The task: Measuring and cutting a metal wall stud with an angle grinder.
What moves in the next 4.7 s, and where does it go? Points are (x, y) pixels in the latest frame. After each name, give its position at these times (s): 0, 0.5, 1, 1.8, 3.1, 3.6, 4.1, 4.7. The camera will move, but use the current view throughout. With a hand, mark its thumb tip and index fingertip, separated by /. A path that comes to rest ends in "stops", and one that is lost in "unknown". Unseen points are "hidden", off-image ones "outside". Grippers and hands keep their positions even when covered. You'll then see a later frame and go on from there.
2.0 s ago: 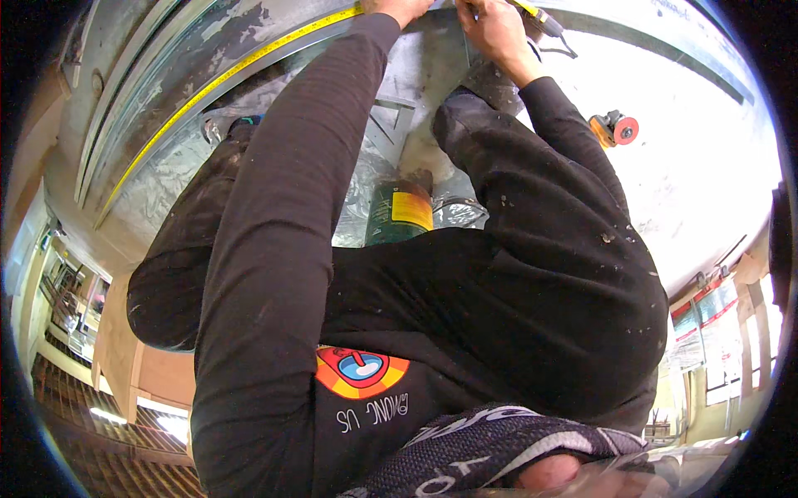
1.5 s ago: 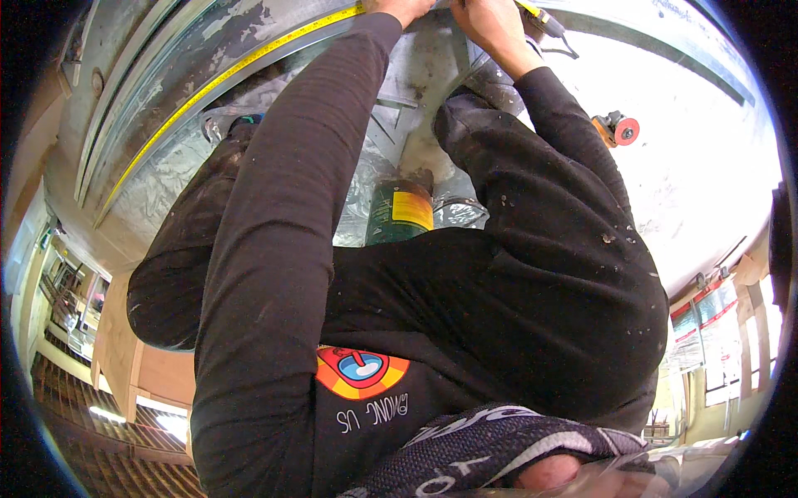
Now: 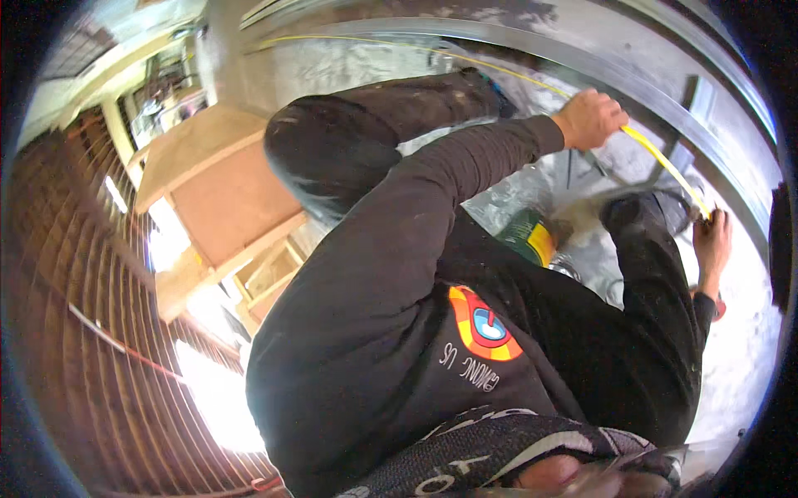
yellow and black tape measure: (707, 220) (698, 192) (684, 163) (654, 141) (657, 144) (677, 183) (707, 212) (711, 221)
metal triangular speed square: (583, 166) (583, 166) (583, 166) (583, 166) (583, 166) (583, 166) (570, 157) (645, 116)
left hand: (612, 128)/(613, 123) (529, 81)/(530, 75) (490, 56)/(495, 44) (446, 47)/(440, 31) (489, 69)/(493, 62) (607, 134)/(619, 112) (567, 133)/(575, 124) (632, 72)/(632, 69)
right hand: (701, 210)/(713, 204) (693, 192)/(702, 179) (675, 170)/(681, 152) (643, 145)/(651, 126) (646, 154)/(655, 139) (662, 182)/(676, 169) (699, 197)/(712, 206) (670, 164)/(682, 155)

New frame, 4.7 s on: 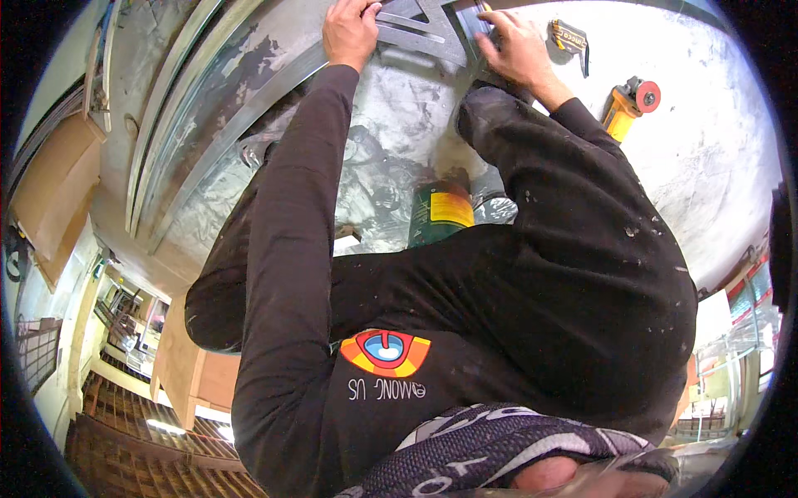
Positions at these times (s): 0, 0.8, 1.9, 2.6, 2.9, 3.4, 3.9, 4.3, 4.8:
small yellow pencil: (483, 9) (465, 15) hidden (450, 0) (459, 2) (474, 5) (458, 3) (453, 5) (448, 7)
left hand: (375, 4)/(374, 1) (356, 12)/(355, 8) (358, 11)/(357, 7) (373, 15)/(356, 5) (385, 18)/outside (368, 7)/(364, 4) stops
right hand: (482, 34)/(485, 15) (474, 21)/(464, 5) (455, 6)/(455, 7) outside outside (483, 3)/outside (472, 3)/outside outside (451, 1)/outside

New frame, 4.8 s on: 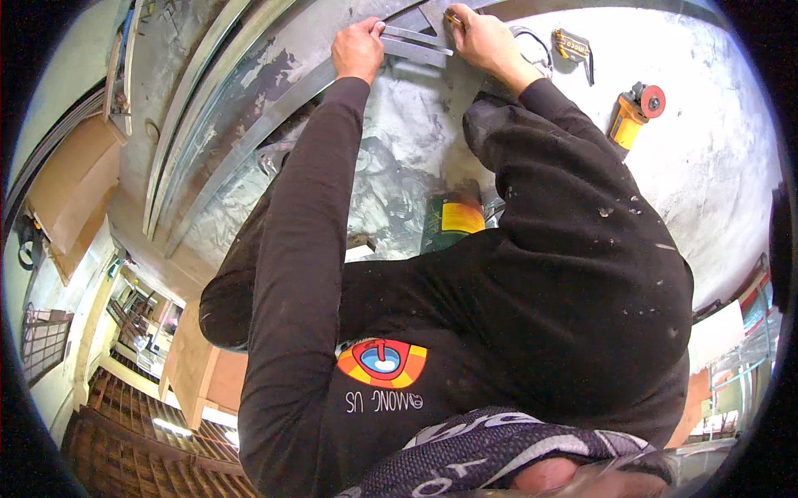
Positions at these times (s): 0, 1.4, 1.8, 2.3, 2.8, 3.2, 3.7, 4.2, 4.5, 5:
metal triangular speed square: (418, 34) (423, 46) (420, 42) (420, 43) (423, 43) (421, 36) (420, 35) (418, 35) (417, 37) (397, 50)
long galvanized metal stud: (314, 81) (304, 84) (308, 76) (308, 76) (308, 76) (308, 76) (308, 76) (308, 76) (308, 76) (284, 104)
small yellow pencil: (453, 19) hidden hidden (470, 49) (471, 48) hidden hidden hidden hidden hidden
left hand: (381, 21)/(376, 18) (367, 31)/(364, 26) (363, 20)/(359, 18) (367, 17)/(362, 16) (368, 17)/(364, 15) (369, 19)/(366, 16) (373, 19)/(369, 16) (372, 19)/(369, 15) (364, 25)/(361, 20) (338, 37)/(334, 34)
right hand: (455, 12)/(455, 11) outside (497, 12)/outside (471, 65)/(479, 62) (472, 64)/(480, 62) (469, 32)/(469, 28) outside/(444, 2) outside/(443, 2) outside outside

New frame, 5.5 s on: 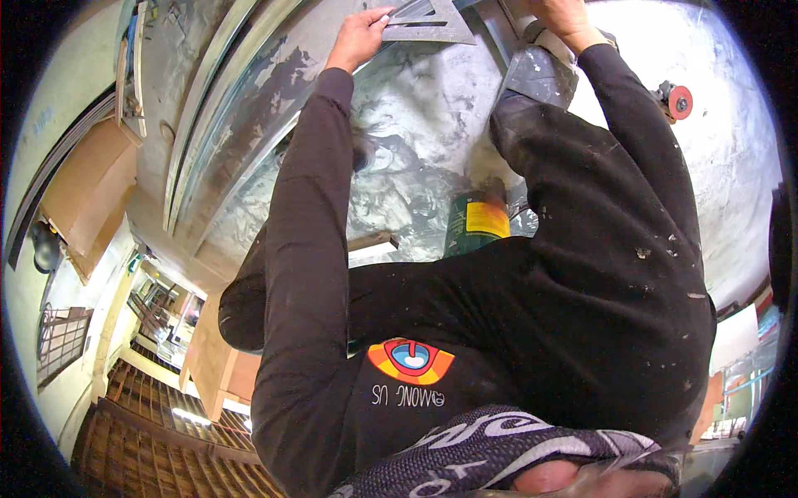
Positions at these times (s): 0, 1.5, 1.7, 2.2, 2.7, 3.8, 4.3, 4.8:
metal triangular speed square: (428, 21) (434, 19) (433, 21) (433, 20) (433, 21) (436, 24) (443, 30) (449, 35)
long galvanized metal stud: (305, 100) (317, 84) (317, 84) (318, 84) (317, 84) (326, 81) (329, 84) (334, 81)
left hand: (393, 20)/(393, 8) (391, 41)/(397, 5) (398, 42)/(397, 6) (412, 42)/(396, 6) (413, 45)/(395, 3) (410, 45)/(399, 8) (401, 49)/(399, 8) (399, 52)/(395, 10)

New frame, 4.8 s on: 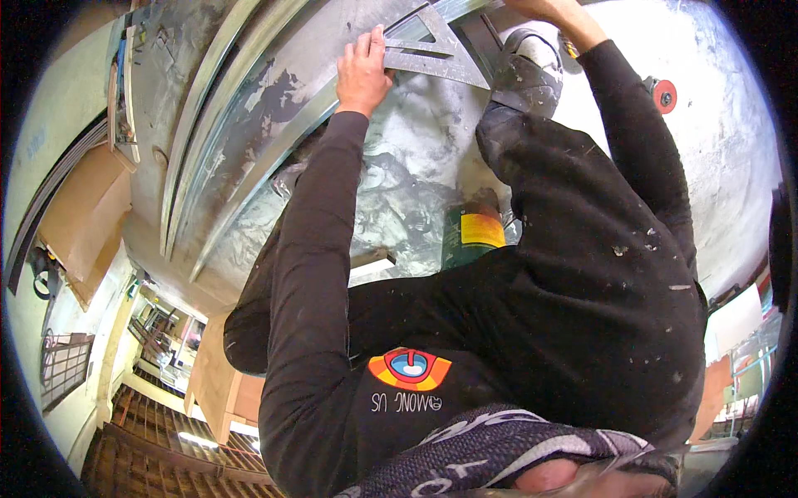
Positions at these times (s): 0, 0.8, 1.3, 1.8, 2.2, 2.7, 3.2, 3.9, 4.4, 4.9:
metal triangular speed square: (431, 50) (411, 49) (432, 61) (430, 58) (430, 57) (444, 56) (430, 59) (429, 69) (424, 85) (403, 72)
long galvanized metal stud: (322, 105) (312, 115) (317, 109) (312, 107) (314, 107) (327, 103) (319, 108) (322, 114) (387, 64) (370, 68)
left hand: (383, 70)/(377, 28) (366, 61)/(370, 27) (366, 70)/(379, 30) (360, 69)/(370, 30) (364, 69)/(376, 29) (367, 71)/(374, 33) (373, 69)/(378, 32) (372, 78)/(377, 41) (370, 97)/(371, 59) (361, 100)/(352, 62)
right hand: outside outside outside (485, 1)/outside (491, 1)/outside (450, 8)/(447, 8) (440, 11)/(445, 16) (486, 6)/outside (495, 12)/(489, 2) (489, 12)/outside

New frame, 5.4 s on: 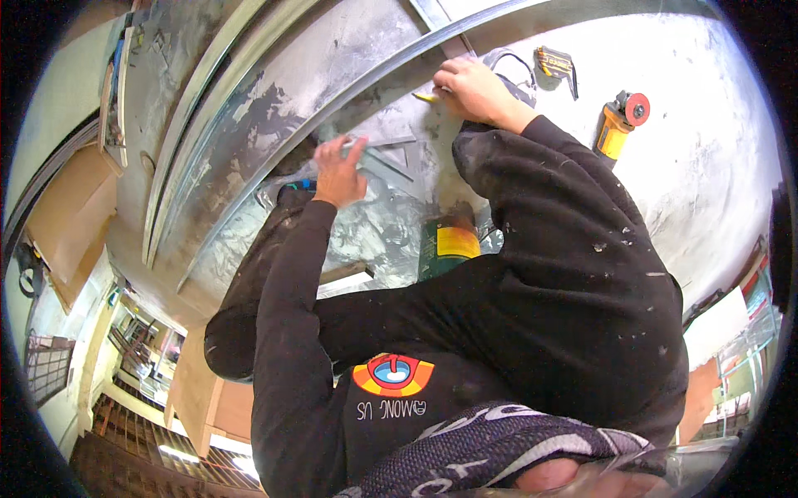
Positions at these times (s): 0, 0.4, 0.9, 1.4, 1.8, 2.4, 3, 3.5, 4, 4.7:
yellow and black tape measure: (555, 63) (555, 63) (546, 57) (435, 116) stops
long galvanized metal stud: (378, 72) (375, 65) (403, 46) (370, 65) (385, 56) (405, 51) (419, 42) (419, 42) (419, 42) (425, 52)
yellow angle grinder: (618, 127) (618, 127) (618, 127) (618, 127) (618, 127) (623, 131) (603, 40) (617, 58) (616, 61) (623, 76)
left hand: (355, 168)/(360, 138) (332, 106)/(318, 97) (382, 57)/(369, 57) (351, 108)/(334, 93) (341, 105)/(319, 85) (375, 95)/(354, 66) (577, 142)/(567, 122) (582, 151)/(580, 132) (535, 120)/(518, 77) (401, 90)/(369, 76)
right hand: (445, 94)/(440, 86) (511, 57)/(518, 42) (536, 59)/(551, 37) (449, 128)/(428, 112) (570, 102)/(596, 90) (600, 136)/(599, 137) (598, 52)/(554, 42) (601, 48)/(553, 43) (575, 60)/(584, 43) (593, 85)/(617, 49)

